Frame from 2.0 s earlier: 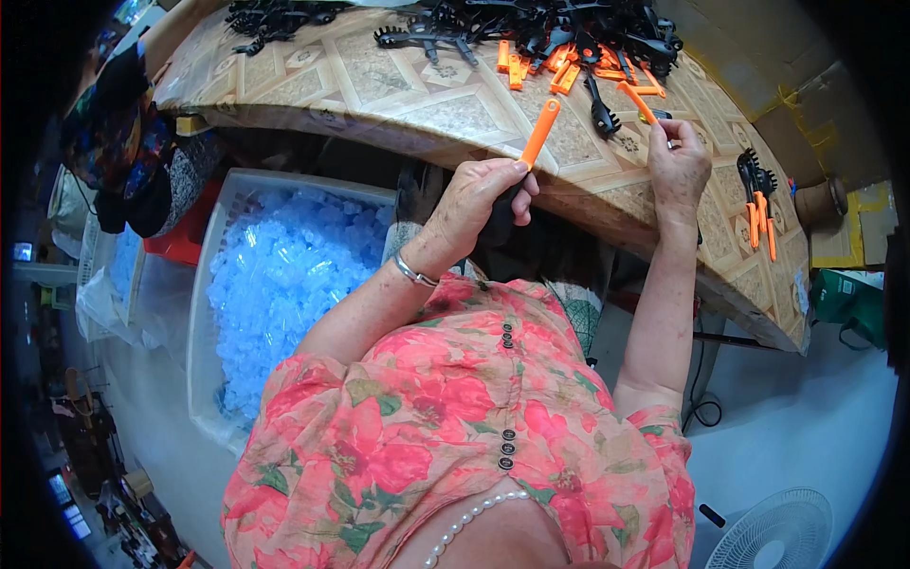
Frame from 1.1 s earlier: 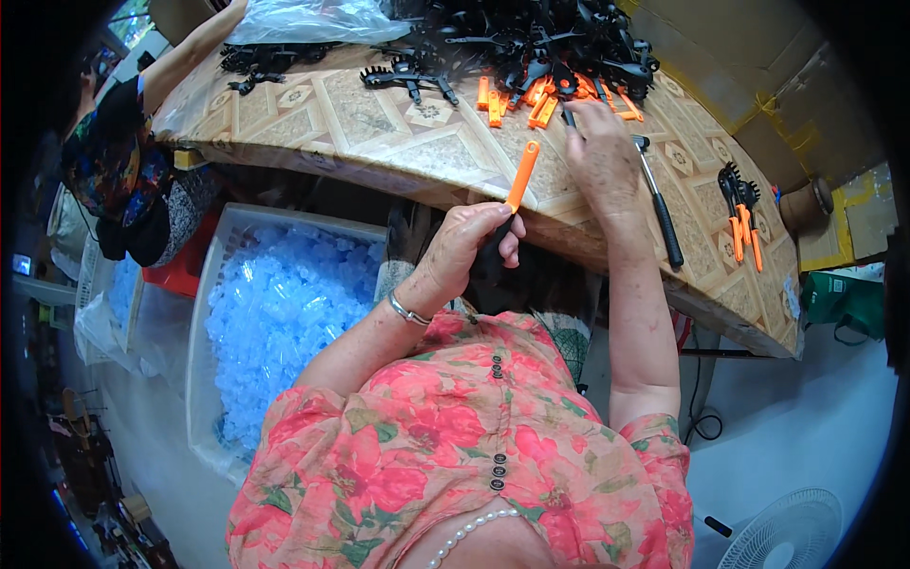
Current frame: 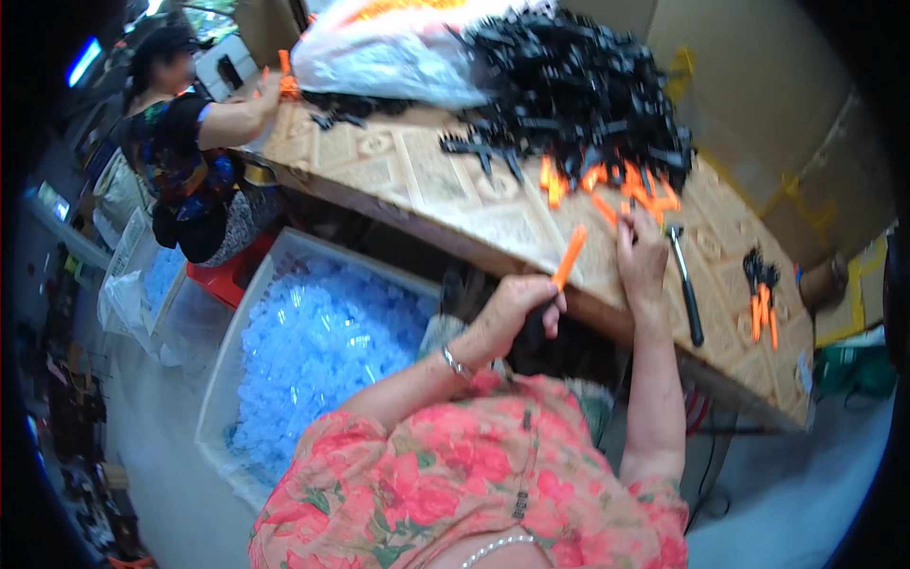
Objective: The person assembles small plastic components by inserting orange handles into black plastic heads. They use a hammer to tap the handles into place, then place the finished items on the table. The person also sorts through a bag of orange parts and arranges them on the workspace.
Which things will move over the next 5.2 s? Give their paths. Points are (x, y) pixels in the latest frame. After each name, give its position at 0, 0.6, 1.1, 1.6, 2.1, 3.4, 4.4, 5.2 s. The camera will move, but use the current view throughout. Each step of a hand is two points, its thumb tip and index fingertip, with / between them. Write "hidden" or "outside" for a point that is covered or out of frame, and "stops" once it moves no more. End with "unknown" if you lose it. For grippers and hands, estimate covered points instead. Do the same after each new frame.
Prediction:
black pasta spoon with orange handle: (552, 292) (549, 290) (539, 279) (497, 198) (444, 166) (426, 181) (437, 180) (439, 146)
orange handle half: (606, 211) (613, 208) (597, 229) stops
left hand: (551, 284)/(560, 307) (548, 282)/(559, 306) (536, 269)/(550, 292) (504, 203)/(495, 207) (451, 172)/(441, 167) (430, 192)/(426, 172) (440, 193)/(432, 171) (433, 33)/(401, 25)
right hand: (625, 224)/(624, 217) (633, 217)/(634, 209) (611, 227)/(612, 224) (610, 231)/(612, 227) (623, 277)/(622, 261) (583, 99)/(570, 96) (458, 39)/(434, 23) (465, 29)/(479, 9)

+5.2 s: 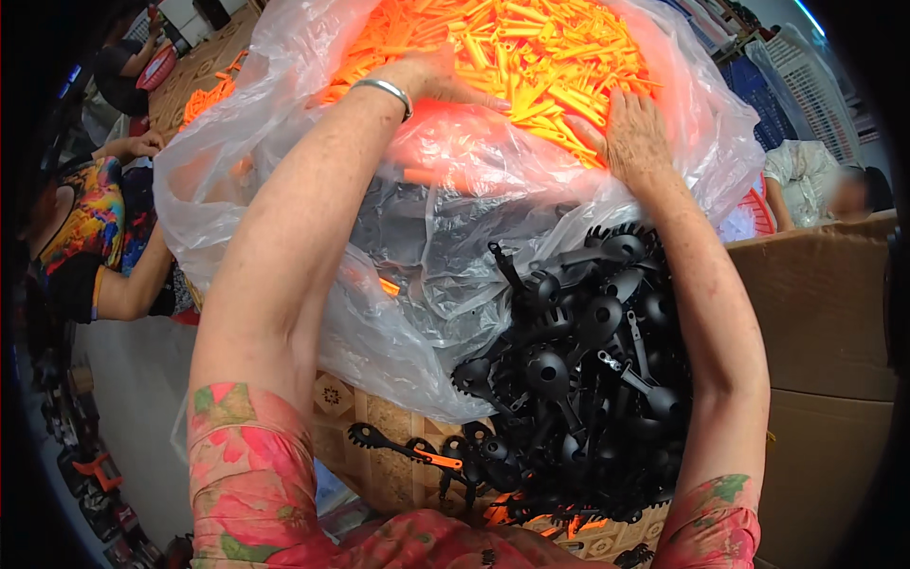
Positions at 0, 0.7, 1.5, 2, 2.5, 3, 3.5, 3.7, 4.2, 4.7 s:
bunch of orange handle halves: (547, 88) (535, 92) (542, 87) (556, 53) (578, 33) (660, 513) (639, 543) (620, 517) (600, 521) (600, 521)
left hand: (506, 117)/(459, 41) (494, 128)/(471, 49) (519, 98)/(523, 35) (559, 59)/(567, 5) (570, 66)/outside (688, 500)/(730, 477) (606, 552)/(651, 532) (587, 536)/(636, 517) (525, 549)/(563, 538) (443, 529)/(466, 512)
right hand: (571, 124)/(622, 84) (549, 104)/(595, 73) (554, 47)/(539, 49) outside outside (748, 524)/(770, 441) (630, 552)/(640, 533) (606, 524)/(631, 505) (603, 559)/(631, 544) outside/(574, 562)

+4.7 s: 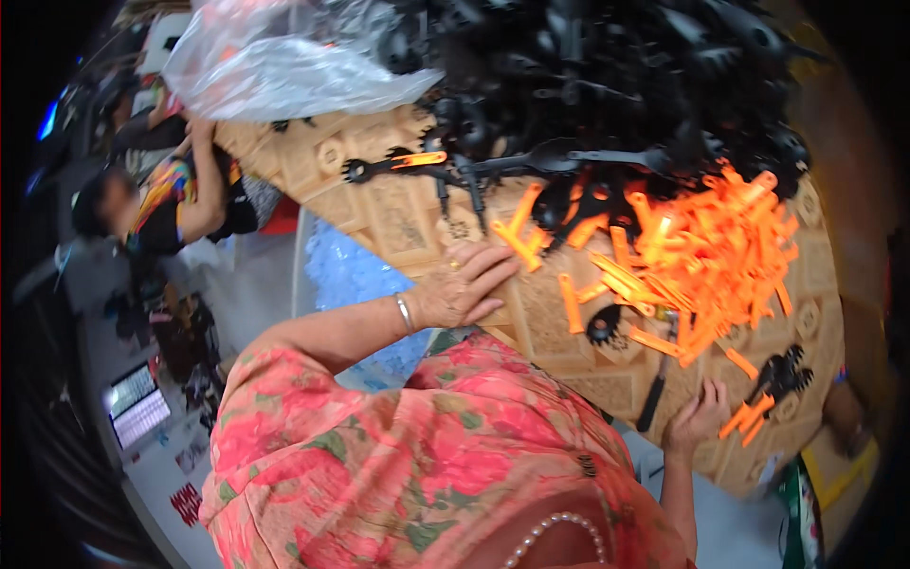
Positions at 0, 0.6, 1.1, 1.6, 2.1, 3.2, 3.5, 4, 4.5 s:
black pasta spoon head: (609, 321) (609, 321) (609, 321) (609, 321) (609, 321) (609, 321) (609, 321) (609, 321) (589, 317)
small hammer with black grip: (661, 373) (661, 373) (661, 373) (661, 373) (661, 373) (665, 367) (682, 362) (696, 403) (695, 407)
left hand: (495, 302)/(512, 264) (495, 294)/(514, 257) (501, 278)/(520, 251) (508, 283)/(520, 258) (519, 270)/(520, 238) (493, 232)/(486, 222) (482, 237)/(474, 230) (584, 330)/(594, 326) (578, 325)/(580, 326)
right hand: (697, 399)/(709, 379) (706, 398)/(717, 378) (713, 387)/(720, 370) (716, 388)/(722, 373) (723, 379)/(729, 368) (657, 368)/(677, 367) (679, 368)/(694, 352) (691, 408)/(705, 398) (696, 407)/(712, 406)

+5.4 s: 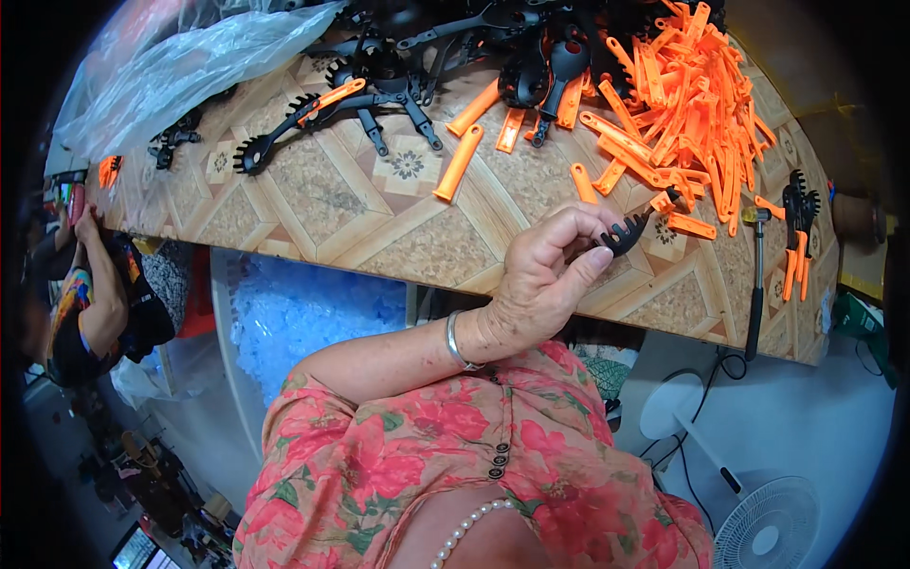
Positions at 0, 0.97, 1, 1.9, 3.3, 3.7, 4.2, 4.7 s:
black pasta spoon head: (631, 229) (603, 184) (597, 181) (583, 190) (529, 244) (524, 237) (522, 233) (507, 242)
left hand: (606, 256)/(611, 247) (583, 200)/(597, 191) (575, 194)/(591, 185) (529, 201)/(556, 185) (547, 262)/(545, 216) (535, 254)/(548, 234) (535, 252)/(548, 231) (533, 256)/(543, 238)
right hand: (574, 403)/(570, 400) (606, 392)/(608, 385) (611, 390)/(614, 381) (649, 200)/(661, 187) (585, 298)/(587, 282) (663, 217)/(681, 196) (663, 216)/(673, 208) (646, 217)/(664, 208)

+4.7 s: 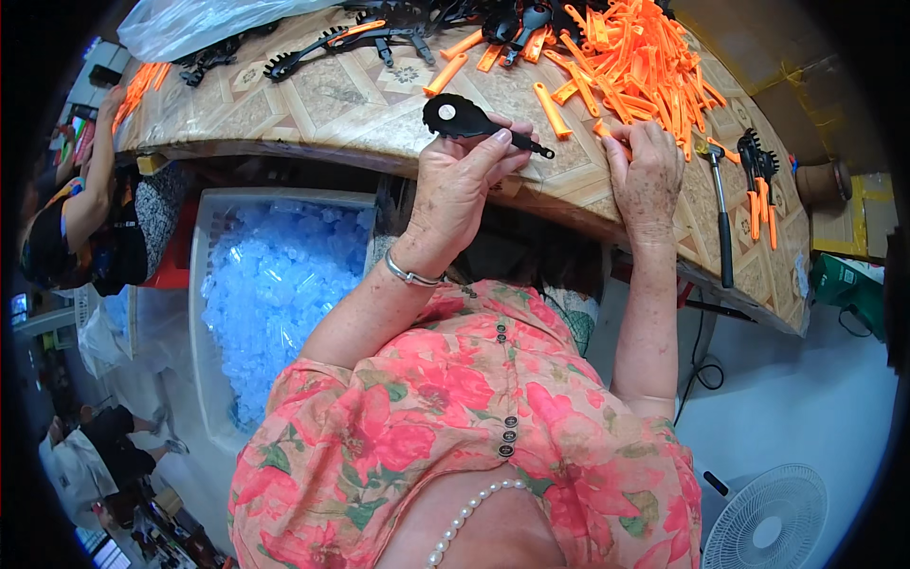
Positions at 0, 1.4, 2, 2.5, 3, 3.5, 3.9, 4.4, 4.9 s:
black pasta spoon head: (479, 125) (512, 139) (514, 136) (507, 140) (509, 145) (496, 149) (492, 151) (502, 153) (506, 157)
orange handle half: (611, 139) (613, 198) (588, 190) (588, 194) (586, 202) (579, 201) (584, 209) (575, 211) (575, 220)
left hand: (501, 132)/(510, 123) (531, 151)/(537, 142) (535, 150)/(544, 143) (540, 159)/(554, 152) (541, 170)/(556, 162) (532, 165)/(548, 162) (522, 158)/(537, 156) (534, 172)/(548, 165) (557, 210)/(559, 190)
right hand: (605, 141)/(619, 134) (605, 201)/(616, 193) (583, 193)/(585, 182) (577, 190)/(588, 173) (571, 196)/(577, 181) (567, 196)/(574, 184) (570, 201)/(586, 181) (562, 203)/(567, 190) (559, 211)/(568, 212)

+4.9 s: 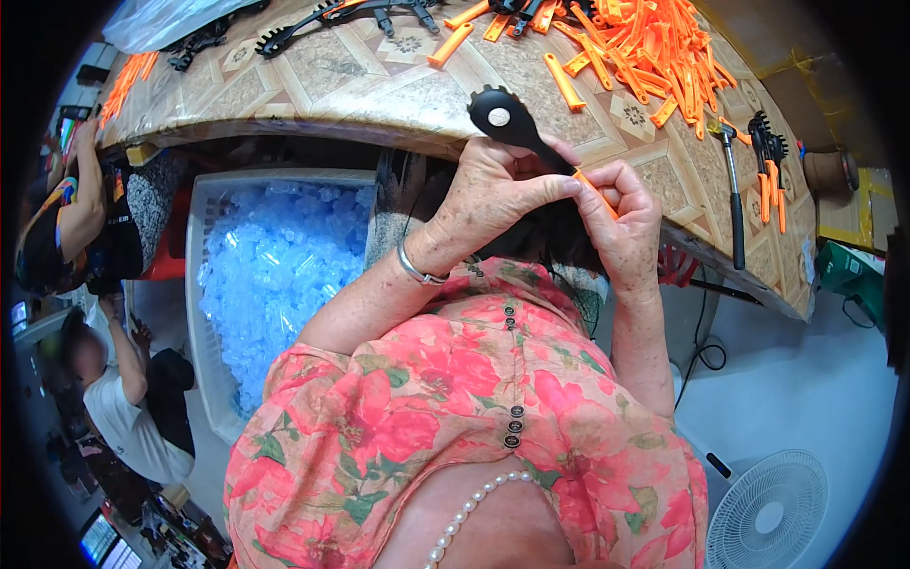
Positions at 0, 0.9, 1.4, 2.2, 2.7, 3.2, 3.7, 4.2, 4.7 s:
black pasta spoon head: (519, 128) (492, 141) (455, 118) (477, 123) (467, 124) (476, 122) (479, 129) (484, 137) (495, 151)
orange handle half: (596, 195) (557, 203) (557, 163) (566, 170) (558, 168) (564, 171) (563, 179) (572, 188) (591, 202)
orange handle half: hidden hidden hidden (627, 133) (635, 125) (645, 116) stops
orange handle half: (596, 65) (596, 65) (596, 65) (596, 65) (593, 61) (582, 164) (570, 174) (576, 184) (596, 198)
left hand: (573, 184)/(575, 163) (544, 172)/(553, 174) (507, 135)/(523, 127) (529, 145)/(543, 140) (520, 146)/(532, 139) (528, 145)/(543, 139) (539, 157)/(551, 149) (548, 178)/(557, 161) (561, 194)/(570, 177)
right hand: (574, 185)/(582, 187) (552, 196)/(568, 203) (635, 102)/(651, 85) (624, 135)/(633, 116) (601, 74)/(611, 67) (600, 183)/(582, 149) (580, 191)/(576, 160) (577, 199)/(579, 165) (575, 194)/(581, 177)

